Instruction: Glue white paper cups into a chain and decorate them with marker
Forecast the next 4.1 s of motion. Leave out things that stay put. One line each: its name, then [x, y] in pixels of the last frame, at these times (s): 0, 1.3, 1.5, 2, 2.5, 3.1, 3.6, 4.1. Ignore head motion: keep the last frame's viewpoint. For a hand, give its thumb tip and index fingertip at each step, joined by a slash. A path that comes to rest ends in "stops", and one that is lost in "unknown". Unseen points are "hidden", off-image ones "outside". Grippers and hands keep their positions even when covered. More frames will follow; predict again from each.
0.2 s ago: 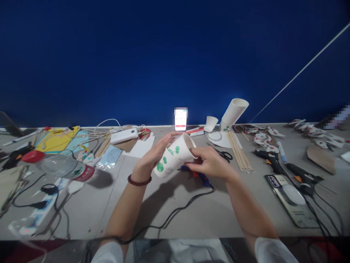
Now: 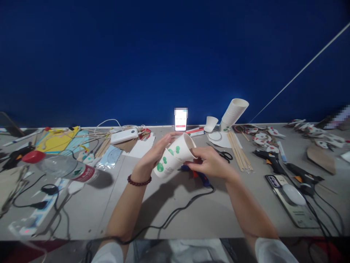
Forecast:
joined white paper cups with green leaf print: [174, 156] [175, 157] [176, 154] [181, 147] stops
left hand: [173, 134]/[184, 134] [172, 135]/[185, 136] [169, 138]/[182, 134] [177, 156]/[183, 136] [177, 146]/[181, 137] stops
right hand: [185, 163]/[189, 165] [185, 165]/[186, 167] [186, 164]/[190, 167] [188, 159]/[194, 163] [187, 155]/[185, 154] [186, 157]/[184, 158] [187, 157]/[185, 160] [187, 156]/[187, 159]

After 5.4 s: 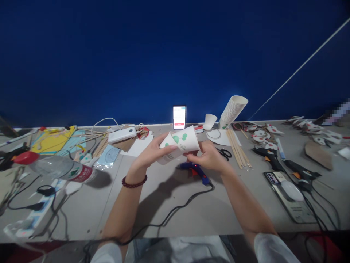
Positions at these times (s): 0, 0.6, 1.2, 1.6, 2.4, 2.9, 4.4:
joined white paper cups with green leaf print: [177, 144] [177, 144] [177, 145] [180, 148] [185, 148] [183, 146] [181, 143]
left hand: [176, 146]/[180, 136] [177, 146]/[179, 137] [175, 148]/[181, 134] [179, 166]/[181, 130] [182, 159]/[185, 130] [181, 156]/[181, 129] [181, 154]/[181, 129]
right hand: [185, 155]/[181, 153] [186, 156]/[181, 153] [187, 155]/[185, 156] [190, 159]/[189, 159] [199, 156]/[190, 158] [196, 153]/[190, 155] [193, 152]/[187, 151]

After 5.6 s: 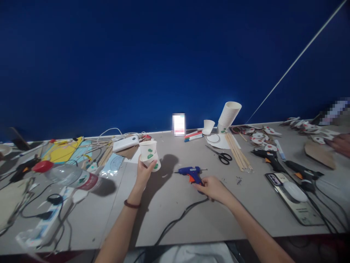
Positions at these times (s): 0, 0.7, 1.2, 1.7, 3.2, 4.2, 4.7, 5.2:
joined white paper cups with green leaf print: [149, 155] [159, 163] [162, 164] [167, 169] stops
blue hot glue gun: [194, 174] [229, 175] [228, 183] [218, 199] [199, 187] [193, 185] stops
left hand: [156, 159]/[148, 152] [149, 161]/[160, 156] [159, 169]/[163, 159] [168, 179]/[164, 162] stops
right hand: [193, 185]/[202, 191] [217, 185]/[217, 184] [213, 193]/[213, 189] [206, 209]/[207, 209] [195, 193]/[194, 193] [190, 192]/[192, 195] [191, 192]/[192, 195] [192, 192]/[194, 197]

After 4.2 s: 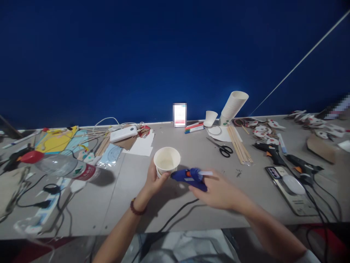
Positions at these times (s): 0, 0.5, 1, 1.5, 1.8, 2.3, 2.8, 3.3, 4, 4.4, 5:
joined white paper cups with green leaf print: [167, 162] [167, 163] [167, 163] [165, 160] [165, 159] [157, 155] [158, 154] [157, 153] [172, 169] [185, 166] [179, 169]
blue hot glue gun: [193, 178] [193, 178] [193, 180] [190, 189] [187, 194] [209, 168] [196, 169] [195, 169] [193, 174] stops
left hand: [168, 170]/[163, 154] [169, 171]/[163, 154] [168, 172]/[163, 155] [167, 169]/[165, 155] [167, 166]/[164, 154] [147, 152]/[157, 148] [160, 161]/[158, 147] [151, 159]/[152, 145] [151, 171]/[169, 159] [160, 155]/[183, 152] [158, 129]/[176, 135]
right hand: [191, 185]/[192, 188] [192, 185]/[192, 188] [193, 186]/[194, 190] [197, 197]/[194, 194] [196, 197]/[192, 191] [203, 170]/[199, 175] [187, 174]/[196, 177] [191, 171]/[198, 183] [205, 157]/[202, 154] [183, 177]/[186, 138] [176, 183]/[175, 158]

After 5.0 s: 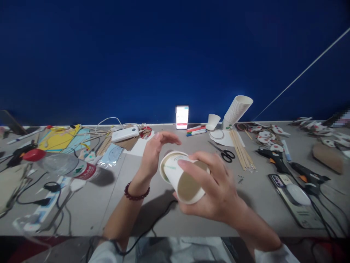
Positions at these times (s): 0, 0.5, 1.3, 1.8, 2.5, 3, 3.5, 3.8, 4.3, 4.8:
joined white paper cups with green leaf print: [180, 175] [178, 177] [181, 166] [185, 141] [185, 142] [183, 144] [185, 144] [186, 146] [188, 150] [187, 149]
left hand: [161, 132]/[178, 139] [170, 137]/[182, 142] [164, 137]/[174, 138] [178, 145]/[176, 132] [178, 149]/[178, 130] [177, 156]/[179, 131] [179, 157]/[180, 131] [181, 159]/[179, 130] stops
right hand: [177, 189]/[177, 164] [172, 195]/[174, 173] [183, 178]/[190, 151] [205, 138]/[203, 121] [191, 149]/[195, 122] [194, 152]/[189, 150] [189, 156]/[186, 144] [197, 151]/[187, 154] [197, 155]/[187, 152] [195, 156]/[186, 152]

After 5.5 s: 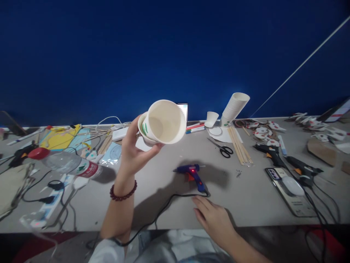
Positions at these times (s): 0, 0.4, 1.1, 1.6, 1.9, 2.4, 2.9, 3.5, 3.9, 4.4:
joined white paper cups with green leaf print: [161, 123] [165, 128] [170, 131] [177, 137] [176, 136] [177, 136] [184, 146] [187, 149] stops
left hand: [162, 145]/[147, 116] [165, 148]/[152, 118] [167, 150]/[157, 119] [177, 151]/[172, 124] [178, 150]/[170, 123] [180, 150]/[172, 123] [182, 160]/[177, 129] [183, 163]/[177, 129] stops
right hand: [200, 207]/[192, 202] [201, 202]/[196, 206] [192, 225]/[199, 224] [207, 174]/[205, 169] [184, 156]/[184, 146] [185, 146]/[182, 143] [197, 158]/[185, 154] [198, 162]/[184, 157] [196, 166]/[186, 163] [198, 163]/[188, 161]

